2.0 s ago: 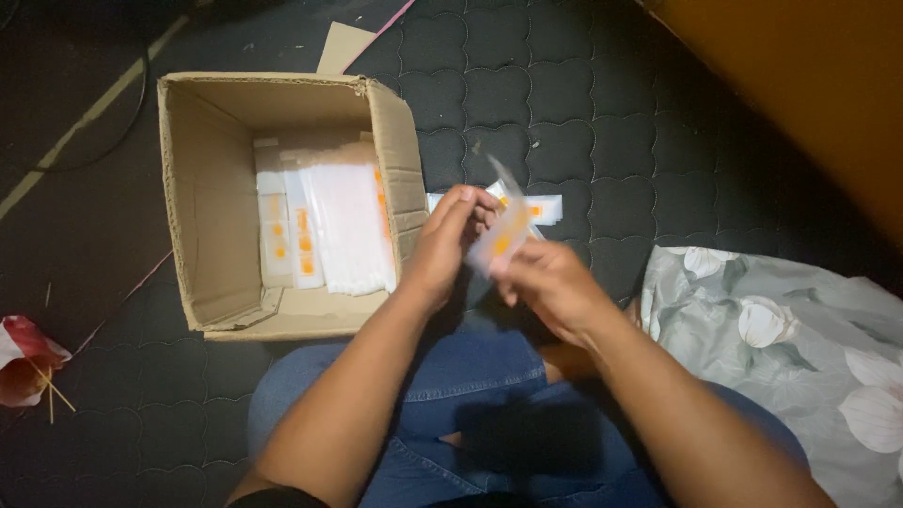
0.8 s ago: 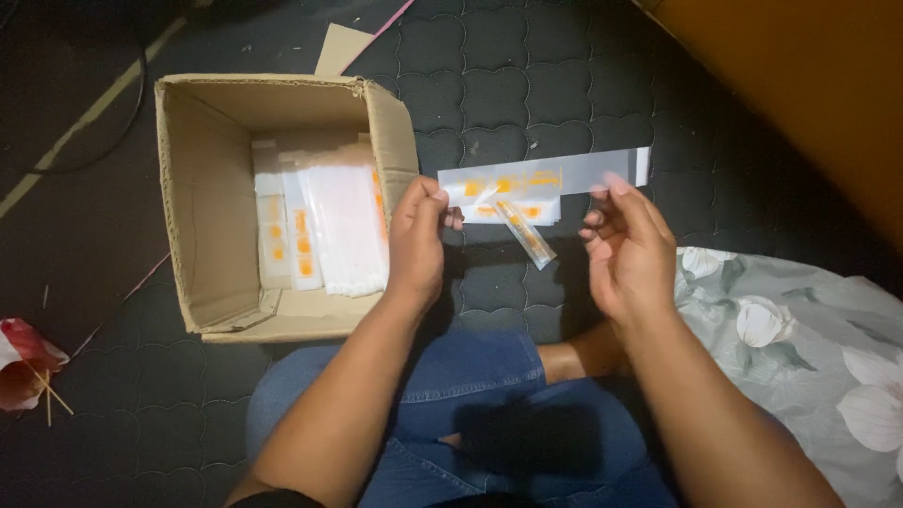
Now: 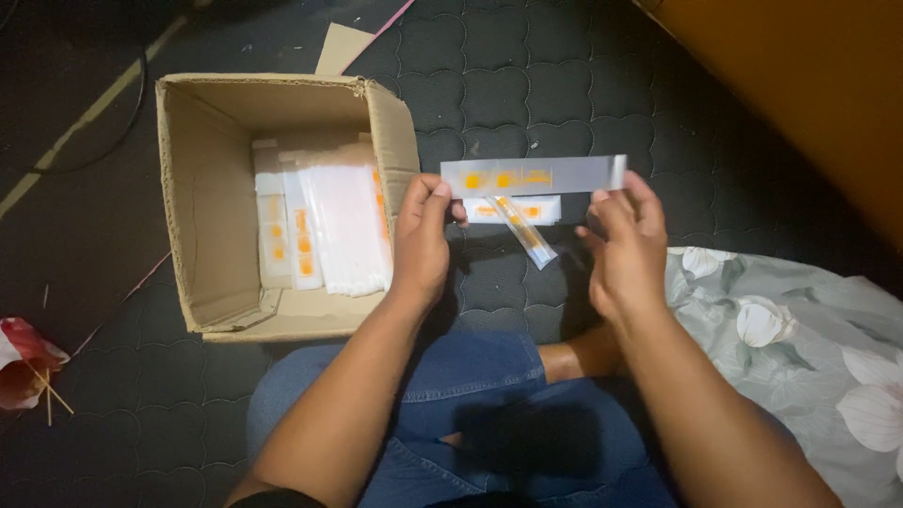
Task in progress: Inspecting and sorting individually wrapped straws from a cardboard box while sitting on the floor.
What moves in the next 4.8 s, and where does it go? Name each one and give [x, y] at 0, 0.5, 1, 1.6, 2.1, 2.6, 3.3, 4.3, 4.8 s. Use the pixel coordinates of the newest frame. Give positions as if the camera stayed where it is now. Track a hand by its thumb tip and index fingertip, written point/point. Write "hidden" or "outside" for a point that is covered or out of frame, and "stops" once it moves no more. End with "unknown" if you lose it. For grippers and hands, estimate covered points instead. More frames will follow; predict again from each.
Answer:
clear plastic sleeve with orange print: [536, 175] [521, 254] [484, 270] [477, 251] [562, 214] [539, 182] [545, 178] [537, 194] [520, 182]
left hand: [441, 182]/[455, 198] [509, 236]/[512, 252] [446, 189]/[460, 206] [433, 179]/[458, 194] [515, 228]/[508, 243] [444, 190]/[449, 208] [451, 188]/[474, 176] [455, 204]/[464, 209] [432, 188]/[448, 195]
right hand: [598, 194]/[625, 177] [532, 228]/[526, 237] [486, 287]/[488, 293] [478, 327]/[475, 328] [531, 221]/[533, 237] [625, 191]/[610, 191] [631, 186]/[594, 194] [568, 204]/[567, 212] [618, 194]/[610, 195]

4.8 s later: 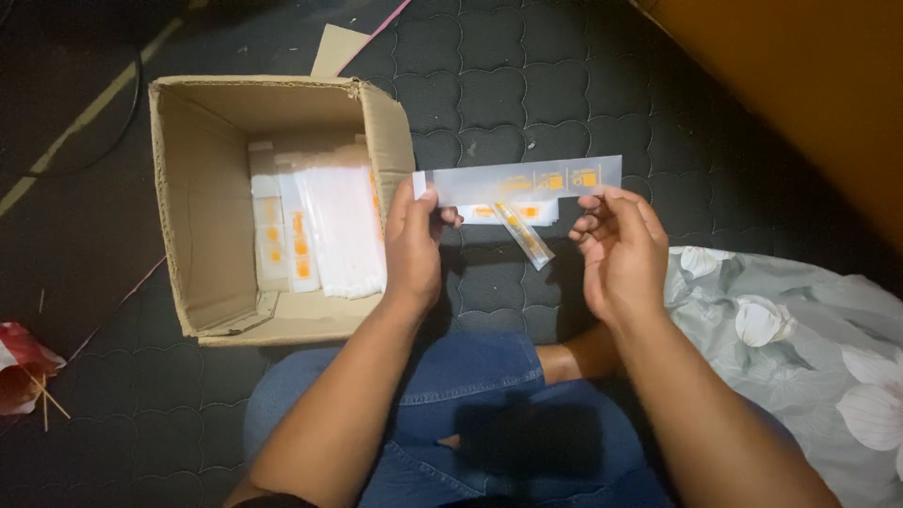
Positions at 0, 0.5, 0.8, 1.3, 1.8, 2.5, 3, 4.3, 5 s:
clear plastic sleeve with orange print: [518, 182] [496, 221] [512, 254] [487, 246] [458, 241] [547, 221] [544, 215] [518, 209] [497, 265]
left hand: [429, 189]/[445, 196] [458, 202]/[473, 205] [497, 232]/[506, 234] [459, 201]/[460, 213] [430, 179]/[437, 199] [493, 216]/[504, 225] [502, 223]/[501, 233] [444, 191]/[456, 204] [490, 219]/[496, 233]
right hand: [616, 194]/[608, 194] [562, 209]/[573, 181] [517, 232]/[510, 250] [496, 266]/[495, 278] [492, 333]/[488, 340] [520, 232]/[511, 251] [527, 226]/[518, 229] [604, 203]/[644, 166] [513, 234]/[509, 244]

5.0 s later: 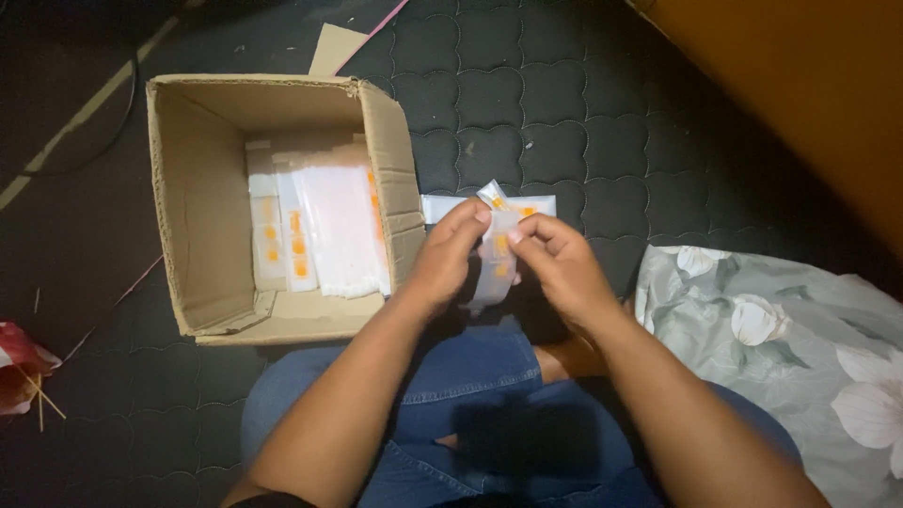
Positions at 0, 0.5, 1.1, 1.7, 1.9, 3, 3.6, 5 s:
clear plastic sleeve with orange print: [495, 265] [459, 281] [487, 237] [538, 211] [545, 197] [533, 180] [555, 225] [507, 183]
left hand: [489, 219]/[495, 234] [428, 187]/[440, 205] [451, 188]/[471, 212] [497, 226]/[492, 239] [468, 212]/[465, 224] [447, 184]/[463, 184] [477, 224]/[506, 220] [429, 184]/[444, 196]
right hand: [512, 235]/[507, 245] [481, 336]/[477, 338] [486, 270]/[487, 276] [531, 225]/[527, 223] [570, 207]/[565, 203] [634, 189]/[620, 182] [547, 214]/[522, 228] [605, 195]/[601, 192]

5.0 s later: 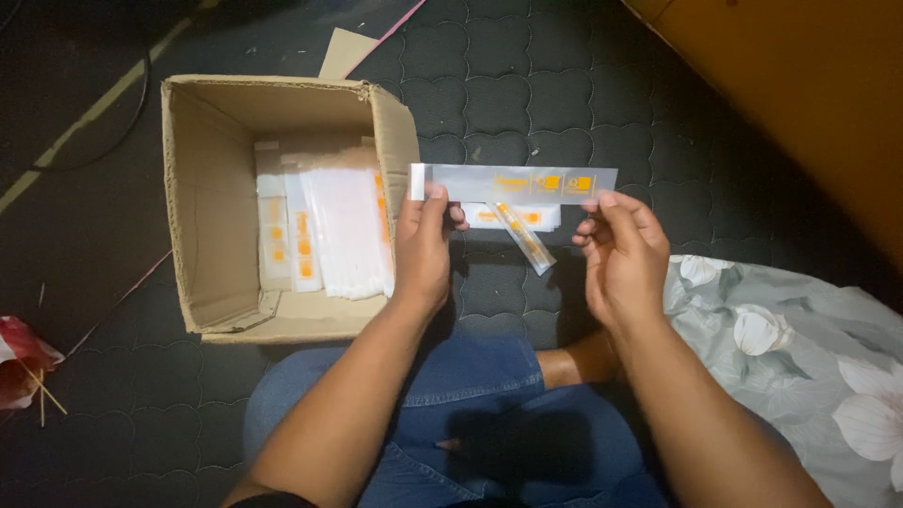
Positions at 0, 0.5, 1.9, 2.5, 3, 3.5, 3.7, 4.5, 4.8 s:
clear plastic sleeve with orange print: [514, 185] [494, 213] [465, 261] [562, 223] [561, 206] [541, 186] [540, 184] [508, 264] [506, 261]
left hand: [437, 184]/[452, 197] [454, 191]/[478, 208] [444, 188]/[451, 209] [503, 219]/[510, 238] [467, 205]/[468, 225] [436, 192]/[447, 208] [435, 188]/[451, 201] [491, 227]/[493, 242] [499, 232]/[503, 244]
right hand: [610, 199]/[607, 195] [578, 211]/[586, 187] [484, 345]/[480, 351] [528, 226]/[522, 253] [562, 216]/[550, 220] [627, 200]/[610, 205] [624, 200]/[610, 207] [526, 233]/[518, 231] [517, 236]/[511, 258]

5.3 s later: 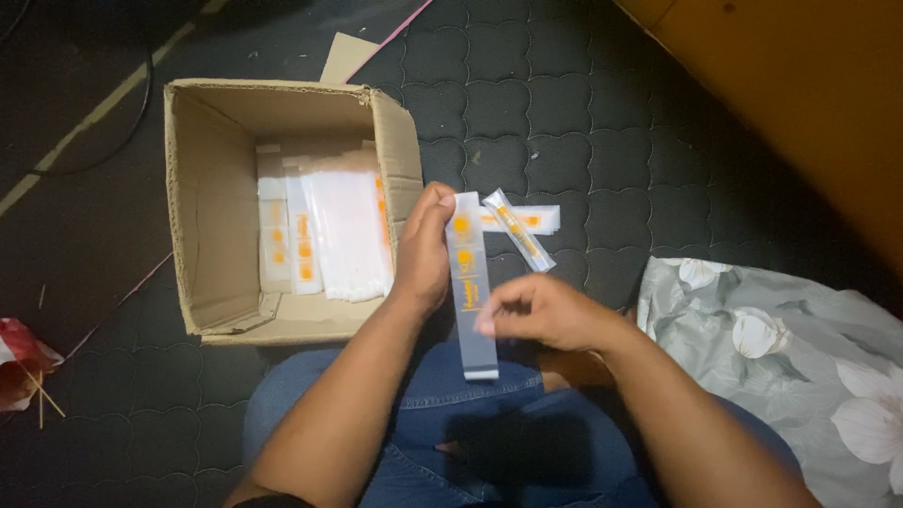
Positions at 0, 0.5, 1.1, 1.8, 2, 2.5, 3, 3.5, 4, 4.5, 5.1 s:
clear plastic sleeve with orange print: [471, 286] [464, 289] [561, 221] [534, 194] [534, 193] [526, 191] [509, 215] [497, 218] [495, 219] [494, 221] [488, 232]
small narrow wrapped packet with orange print: [518, 231] [518, 231] [518, 231] [518, 231] [518, 231] [518, 231] [518, 231] [518, 231] [515, 235] [565, 197] [539, 230]
left hand: [450, 200]/[460, 219] [438, 193]/[448, 211] [511, 231]/[512, 246] [446, 202]/[448, 211] [448, 206]/[451, 213] [438, 194]/[444, 204] [481, 224]/[485, 209] [502, 272]/[482, 226] [501, 269]/[485, 226] [498, 268]/[484, 224] [373, 197]/[384, 205]
right hand: [485, 331]/[480, 332] [480, 367]/[480, 363] [526, 234]/[524, 250] [613, 202]/[607, 195] [619, 201]/[615, 190] [611, 199]/[617, 189] [560, 226]/[566, 218] [559, 229]/[562, 222] [533, 260]/[544, 233] [568, 238]/[581, 197] [474, 224]/[476, 208]

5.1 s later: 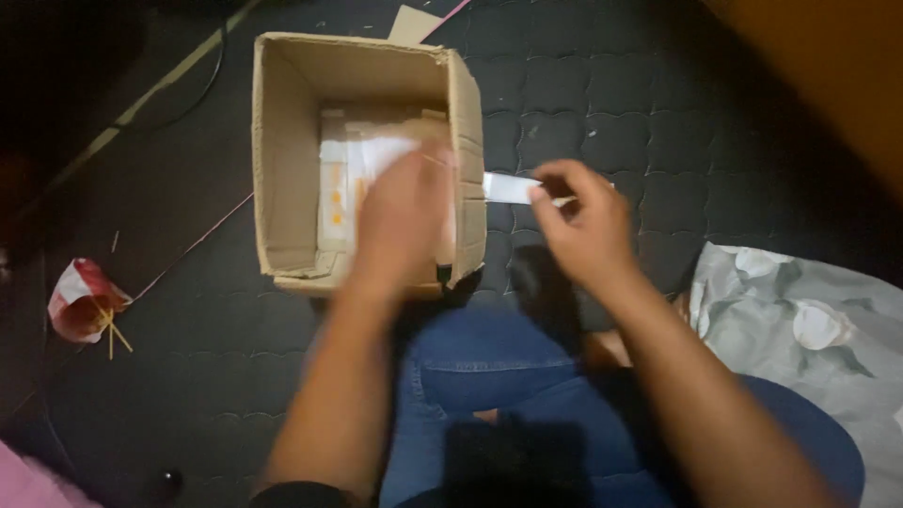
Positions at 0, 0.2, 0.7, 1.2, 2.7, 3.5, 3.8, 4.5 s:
clear plastic sleeve with orange print: [333, 186] [338, 180] [352, 161] [373, 134] [615, 225] [582, 182] [580, 180] [574, 178]
left hand: [442, 157]/[446, 171] [328, 156]/[315, 163] [322, 181]/[323, 176] [380, 141]/[386, 154] [556, 227]/[552, 230] [501, 191]/[501, 192] [496, 188]/[498, 187] [491, 185]/[497, 185]
right hand: [533, 194]/[536, 178] [424, 172]/[415, 162] [384, 202]/[383, 200] [458, 225]/[475, 204] [565, 231]/[568, 225] [665, 191]/[665, 188] [680, 193]/[667, 187] [668, 192]/[662, 187]

